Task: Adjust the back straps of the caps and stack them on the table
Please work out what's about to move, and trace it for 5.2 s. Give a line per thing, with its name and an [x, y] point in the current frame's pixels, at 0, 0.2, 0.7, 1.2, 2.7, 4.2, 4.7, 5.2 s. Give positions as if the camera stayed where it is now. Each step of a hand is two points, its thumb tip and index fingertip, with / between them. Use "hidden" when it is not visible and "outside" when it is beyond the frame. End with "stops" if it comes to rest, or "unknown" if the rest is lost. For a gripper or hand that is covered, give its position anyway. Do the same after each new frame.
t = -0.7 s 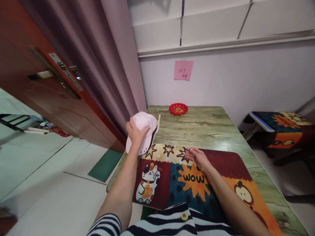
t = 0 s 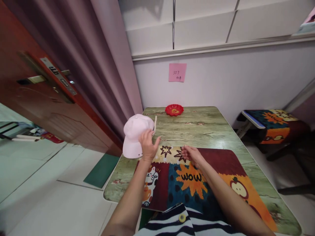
pink baseball cap: [137, 134] [137, 134] [137, 134] [137, 134] [137, 134] [141, 127] [180, 133] [182, 127]
left hand: [160, 136]/[154, 132] [174, 129]/[174, 138] [171, 116]/[180, 135] [171, 119]/[180, 140] [175, 156]/[173, 159] [139, 149]/[135, 152] [169, 151]/[165, 151] [169, 142]/[165, 143]
right hand: [183, 145]/[183, 149] [185, 131]/[181, 141] [201, 115]/[190, 131] [204, 119]/[193, 136] [182, 146]/[183, 149] [181, 148]/[180, 150] [197, 138]/[190, 138] [189, 142]/[191, 140]

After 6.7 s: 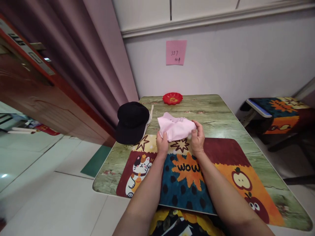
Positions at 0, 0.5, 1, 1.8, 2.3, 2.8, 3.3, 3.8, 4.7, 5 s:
left hand: [167, 133]/[164, 130] [171, 137]/[160, 125] [173, 126]/[172, 123] [167, 132]/[168, 123] [169, 127]/[172, 125] [173, 120]/[170, 112] [173, 116]/[172, 113] [177, 117]/[177, 114] [173, 115]/[171, 112] [172, 114]/[170, 111]
right hand: [194, 129]/[193, 122] [193, 134]/[192, 124] [186, 131]/[183, 127] [190, 130]/[185, 129] [182, 122]/[183, 125] [188, 114]/[186, 115] [187, 109]/[186, 112] [178, 112]/[179, 116] [182, 109]/[183, 111] [192, 104]/[188, 113]

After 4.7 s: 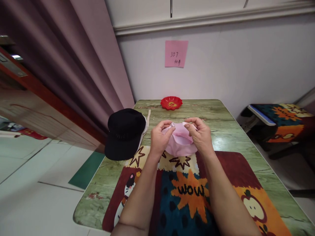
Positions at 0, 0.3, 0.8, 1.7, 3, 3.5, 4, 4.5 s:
left hand: [174, 128]/[172, 124] [173, 127]/[171, 123] [171, 126]/[169, 122] [177, 129]/[175, 124] [181, 132]/[179, 126] [180, 133]/[179, 128] stops
right hand: [186, 122]/[186, 124] [198, 118]/[192, 127] [206, 117]/[203, 115] [186, 124]/[186, 129] [182, 128]/[184, 134] stops

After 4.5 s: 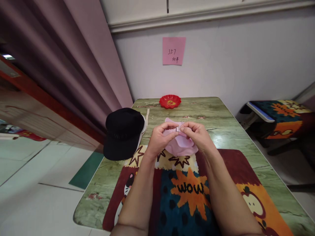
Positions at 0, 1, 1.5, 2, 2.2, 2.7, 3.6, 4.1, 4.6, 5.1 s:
pink baseball cap: [180, 140] [180, 141] [179, 140] [179, 141] [179, 141] [178, 140] [178, 137] [178, 130] stops
left hand: [180, 133]/[178, 127] [178, 132]/[176, 127] [178, 133]/[177, 128] [178, 132]/[172, 128] [176, 127]/[173, 132] [172, 127]/[171, 132] [168, 129]/[168, 133] [170, 127]/[170, 129] [171, 127]/[172, 129] [171, 128]/[173, 129]
right hand: [180, 129]/[181, 132] [179, 126]/[180, 130] [178, 127]/[179, 131] [177, 126]/[177, 128] [177, 127]/[175, 126] [173, 132]/[173, 128] [189, 144]/[190, 129] [186, 134]/[190, 131] [176, 131]/[173, 124] [175, 131]/[172, 127]

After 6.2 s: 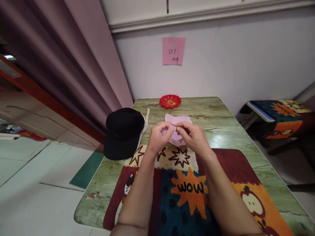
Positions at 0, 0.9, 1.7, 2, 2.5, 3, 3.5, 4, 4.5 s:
left hand: [174, 129]/[175, 131] [180, 133]/[178, 128] stops
right hand: [177, 128]/[172, 127] [179, 124]/[180, 129] [180, 123]/[182, 128] [179, 125]/[183, 128] [179, 124]/[184, 129] [179, 127]/[183, 130] [179, 130]/[183, 132] [180, 127]/[181, 129] [182, 128]/[180, 130]

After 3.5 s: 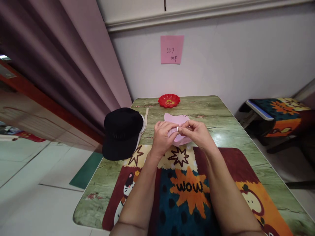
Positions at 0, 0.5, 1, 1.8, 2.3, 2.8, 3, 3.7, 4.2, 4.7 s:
left hand: [179, 131]/[180, 128] [179, 131]/[179, 128] [178, 132]/[178, 128] [179, 133]/[180, 129] [179, 132]/[179, 129] [173, 131]/[179, 127] [174, 130]/[179, 127] [174, 131]/[174, 131] [171, 132]/[170, 131] [169, 129]/[168, 129]
right hand: [178, 129]/[182, 131] [178, 127]/[180, 129] [181, 128]/[179, 130] [182, 128]/[180, 131] [182, 132]/[179, 131] [179, 131]/[179, 130] [179, 131]/[179, 130] [178, 132]/[174, 124] [175, 132]/[171, 129] [176, 130]/[173, 127]

